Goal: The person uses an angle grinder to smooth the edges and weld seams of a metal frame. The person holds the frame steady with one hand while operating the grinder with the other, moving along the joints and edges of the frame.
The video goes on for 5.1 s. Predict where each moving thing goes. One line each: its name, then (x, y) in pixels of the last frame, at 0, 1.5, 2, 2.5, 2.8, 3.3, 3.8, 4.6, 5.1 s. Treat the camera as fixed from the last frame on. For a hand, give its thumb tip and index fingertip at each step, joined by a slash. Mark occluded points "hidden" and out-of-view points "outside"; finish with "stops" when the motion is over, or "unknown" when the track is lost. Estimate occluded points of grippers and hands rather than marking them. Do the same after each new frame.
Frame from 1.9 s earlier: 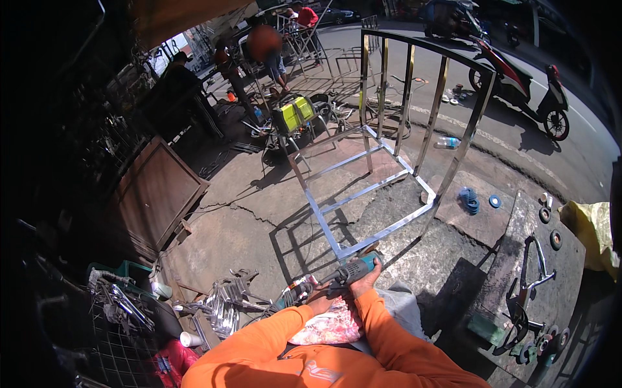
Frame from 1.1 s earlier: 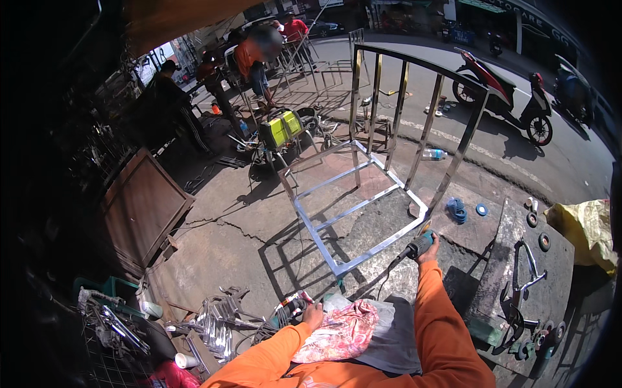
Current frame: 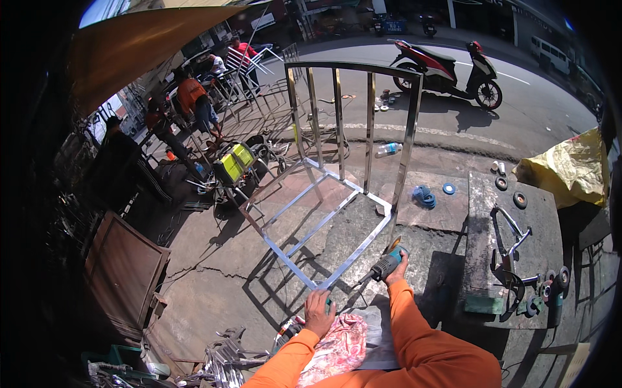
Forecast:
teal angle grinder: (387, 264) (405, 160) (394, 225) (430, 152) (416, 179) (376, 263) (372, 280) (378, 271) (379, 271)
steel chair frame: (340, 202) (331, 220) (332, 215) stops
left hand: (334, 305)/(328, 292) (329, 287)/(317, 286) (331, 290)/(317, 288) (331, 288)/(317, 289) (333, 278)/(322, 286) (326, 274)/(322, 281) stops
right hand: (403, 251)/(388, 253) (416, 147)/(407, 148) (404, 211)/(395, 212) (434, 137)/(428, 141) (427, 163)/(418, 164) (392, 251)/(378, 252) (385, 263)/(374, 269) (392, 258)/(379, 261) (394, 258)/(380, 261)

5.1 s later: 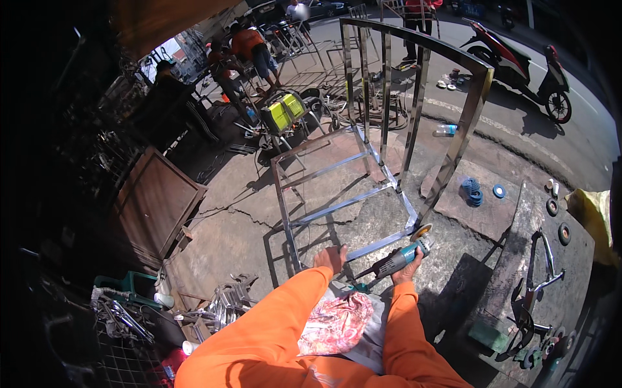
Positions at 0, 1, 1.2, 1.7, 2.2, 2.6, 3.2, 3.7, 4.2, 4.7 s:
right hand: (420, 249)/(406, 247) (409, 248)/(400, 246) (413, 251)/(398, 250) (413, 250)/(399, 248) (415, 251)/(399, 251) (415, 251)/(399, 253) (415, 251)/(399, 251) (408, 253)/(397, 252) (413, 252)/(399, 252) (408, 252)/(398, 251)

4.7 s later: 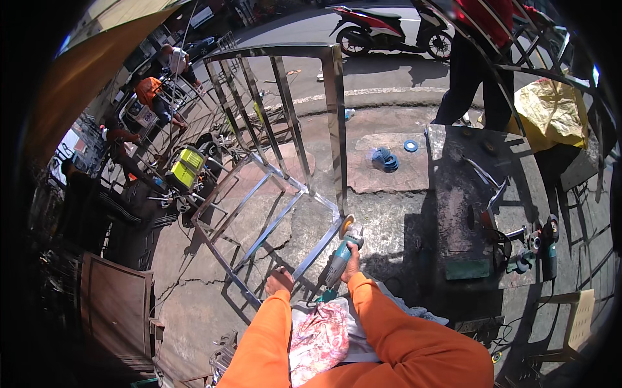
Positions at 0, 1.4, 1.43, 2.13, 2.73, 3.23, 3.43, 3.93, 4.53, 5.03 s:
teal angle grinder: (342, 254) (377, 121) (377, 126) (376, 86) (327, 94) (326, 79) (327, 81) (324, 77) (344, 86) (350, 212)
left hand: (283, 268)/(282, 273) (291, 265)/(289, 271) (292, 264)/(290, 271) (309, 271)/(301, 274) stops
right hand: (349, 242)/(341, 246) (376, 93)/(371, 104) (376, 102)/(369, 113) (360, 106)/(377, 89) (341, 125)/(361, 98) (337, 112)/(356, 86) (340, 108)/(356, 80) (336, 111)/(355, 84) (346, 118)/(368, 93) (347, 226)/(361, 211)

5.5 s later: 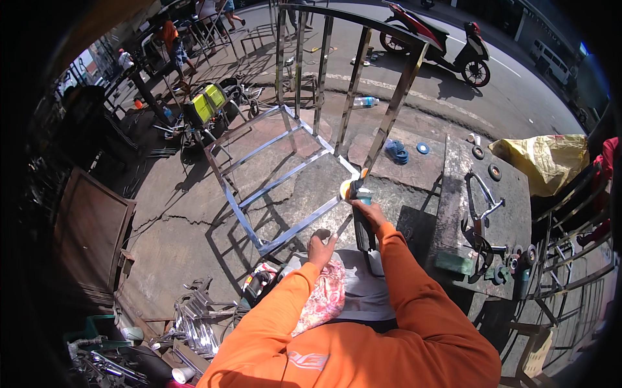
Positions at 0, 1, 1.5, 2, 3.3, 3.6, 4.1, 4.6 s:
teal angle grinder: (362, 209) (340, 214) (347, 207) (323, 223) (318, 224) (346, 209) (323, 227) (288, 243)
left hand: (333, 234)/(328, 234) (332, 232)/(346, 237) (335, 230)/(348, 233) (326, 244)/(337, 243) (338, 262)/(337, 264) (351, 241)/(356, 244) (333, 257)/(337, 261) (314, 271)/(324, 268)
right hand: (354, 202)/(355, 208) (333, 222)/(345, 214) (341, 213)/(357, 204) (316, 233)/(330, 223) (310, 233)/(328, 220) (334, 213)/(350, 208) (312, 234)/(326, 227) (284, 254)/(300, 239)

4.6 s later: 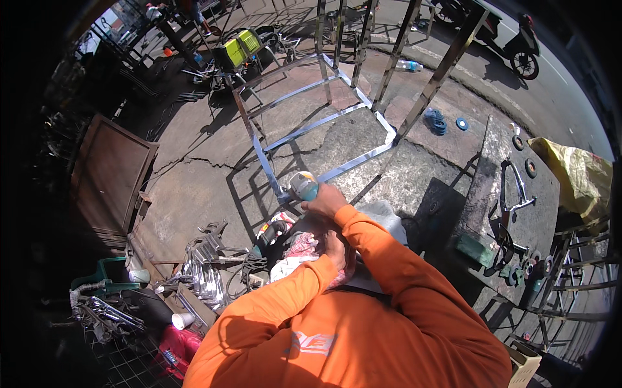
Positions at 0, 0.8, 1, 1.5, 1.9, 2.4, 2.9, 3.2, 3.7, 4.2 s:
teal angle grinder: (310, 194) (292, 204) (312, 199) (382, 173) (330, 187) (372, 169) (289, 198) (344, 186) (353, 171) (360, 179)
left hand: (332, 228)/(344, 226) (309, 230)/(316, 234) (328, 225)/(334, 233) (385, 197)/(386, 206) (349, 223)/(361, 218) (383, 206)/(385, 205) (321, 231)/(327, 227) (350, 212)/(365, 210) (354, 199)/(354, 208) (310, 196)/(306, 193)
right hand: (304, 205)/(323, 192) (290, 213)/(306, 209) (309, 207)/(324, 207) (373, 172)/(388, 177) (326, 194)/(343, 189) (359, 174)/(376, 171) (287, 210)/(305, 194) (338, 195)/(355, 189) (347, 182)/(356, 182) (354, 189)/(364, 189)

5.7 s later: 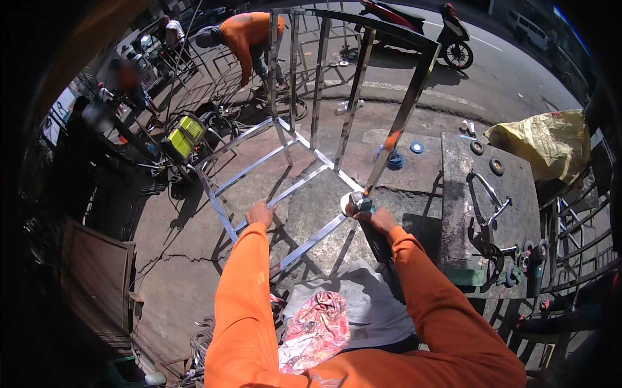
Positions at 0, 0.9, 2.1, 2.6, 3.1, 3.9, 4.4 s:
teal angle grinder: (365, 213) (347, 223) (343, 233) (299, 256) (261, 264) (334, 208) (233, 232)
steel chair frame: (311, 176) (329, 164) (312, 195) (299, 197) (293, 202) (303, 189) (311, 190)
left hand: (275, 207)/(265, 207) (442, 116)/(428, 117) (447, 138)/(435, 133) (420, 152)/(396, 121) (281, 209)/(278, 202) (245, 248)/(243, 250) (223, 253)/(236, 263)
right hand: (356, 217)/(369, 219) (331, 242)/(344, 236) (351, 249)/(359, 246) (291, 270)/(305, 264) (266, 278)/(273, 273) (320, 196)/(326, 200) (224, 242)/(242, 234)

